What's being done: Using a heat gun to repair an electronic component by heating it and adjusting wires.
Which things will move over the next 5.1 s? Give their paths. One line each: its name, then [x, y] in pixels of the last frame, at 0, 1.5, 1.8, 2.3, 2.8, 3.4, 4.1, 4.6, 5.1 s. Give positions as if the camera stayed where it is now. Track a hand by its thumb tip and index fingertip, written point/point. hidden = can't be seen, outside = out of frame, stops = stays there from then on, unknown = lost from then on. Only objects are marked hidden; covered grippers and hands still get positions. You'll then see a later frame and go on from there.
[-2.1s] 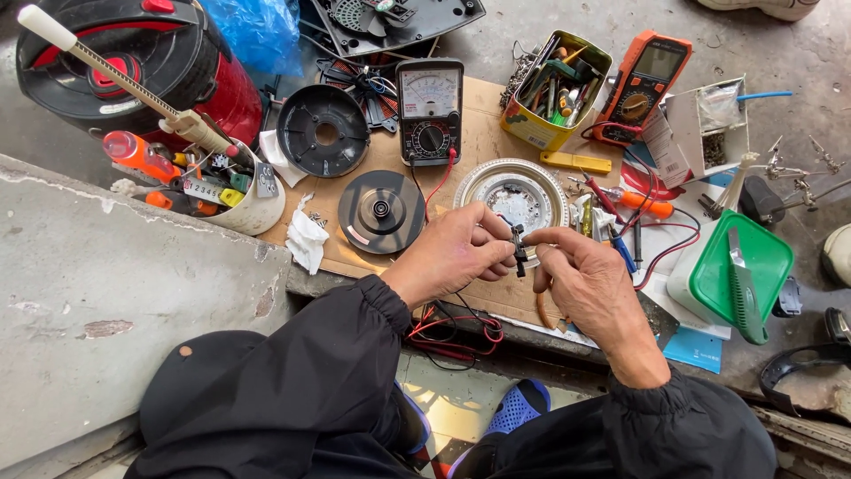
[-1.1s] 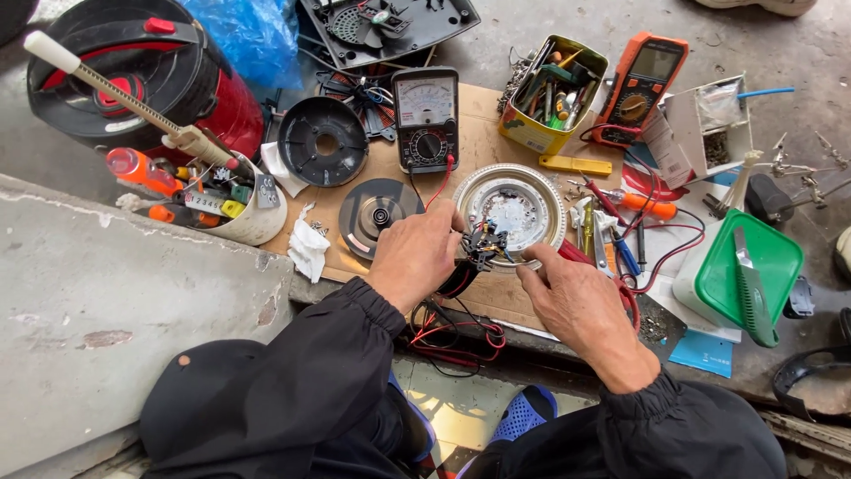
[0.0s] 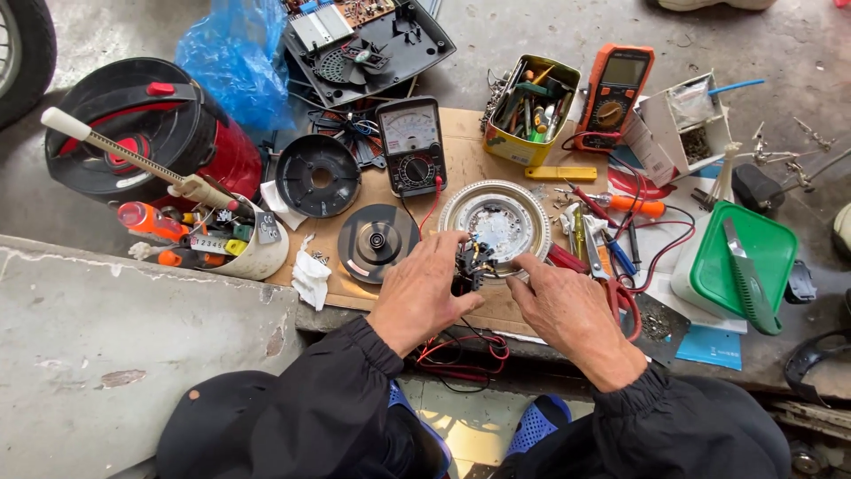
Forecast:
left hand: [469, 304]/[466, 241] [469, 279]/[461, 246] [469, 286]/[459, 245] [477, 282]/[456, 245] [492, 266]/[457, 246] [485, 265]/[463, 235] [465, 267]/[465, 245] stops
right hand: [513, 282]/[509, 274] [487, 288]/[465, 274] [485, 284]/[462, 268] [519, 262]/[507, 253] [499, 264]/[503, 255] [496, 256]/[495, 245] [491, 251]/[488, 247] stops

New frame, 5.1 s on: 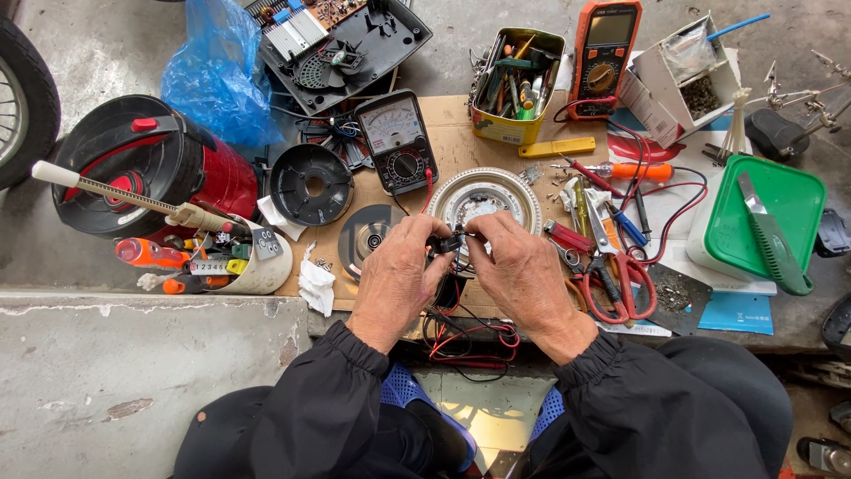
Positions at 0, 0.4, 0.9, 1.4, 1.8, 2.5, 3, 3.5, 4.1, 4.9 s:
small black plastic switch component: [445, 243] [445, 243] [445, 244] [450, 242] [466, 247] [474, 252] stops
left hand: [450, 259]/[446, 239] [450, 258]/[444, 239] [451, 259]/[445, 238] [456, 260]/[433, 232] [450, 255]/[449, 239] [461, 256]/[461, 244] [469, 259]/[464, 250] [467, 262]/[457, 237] stops
right hand: [470, 238]/[468, 235] [470, 238]/[468, 235] [471, 239]/[469, 236] [478, 242]/[475, 239] [495, 254]/[493, 245] [509, 238]/[500, 182] [508, 237]/[503, 182] [505, 238]/[498, 184] [505, 238]/[498, 186] [510, 234]/[505, 179]

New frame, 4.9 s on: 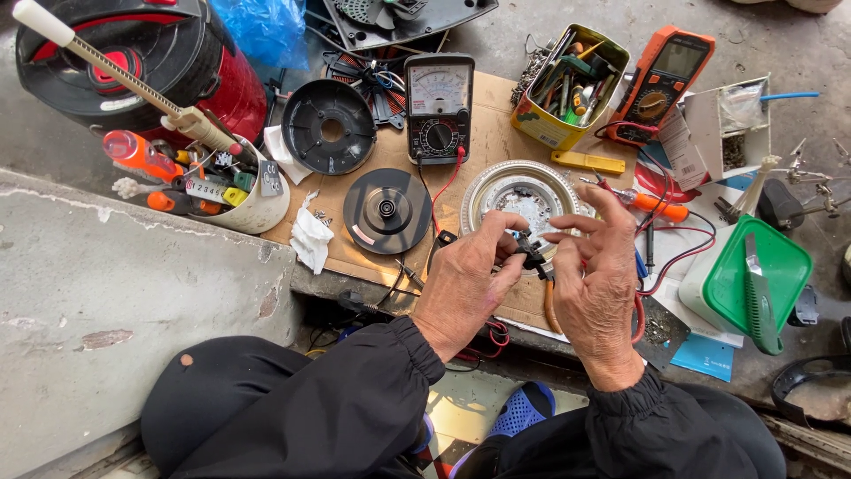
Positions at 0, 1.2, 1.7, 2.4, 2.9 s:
left hand: [517, 255]/[526, 231] [432, 266]/[441, 268] [487, 344]/[492, 351] [489, 346]/[491, 331] [510, 341]/[499, 343]
right hand: [577, 240]/[595, 183] [580, 301]/[604, 347] [642, 275]/[642, 280] [662, 240]/[658, 255] [663, 283]/[664, 290]

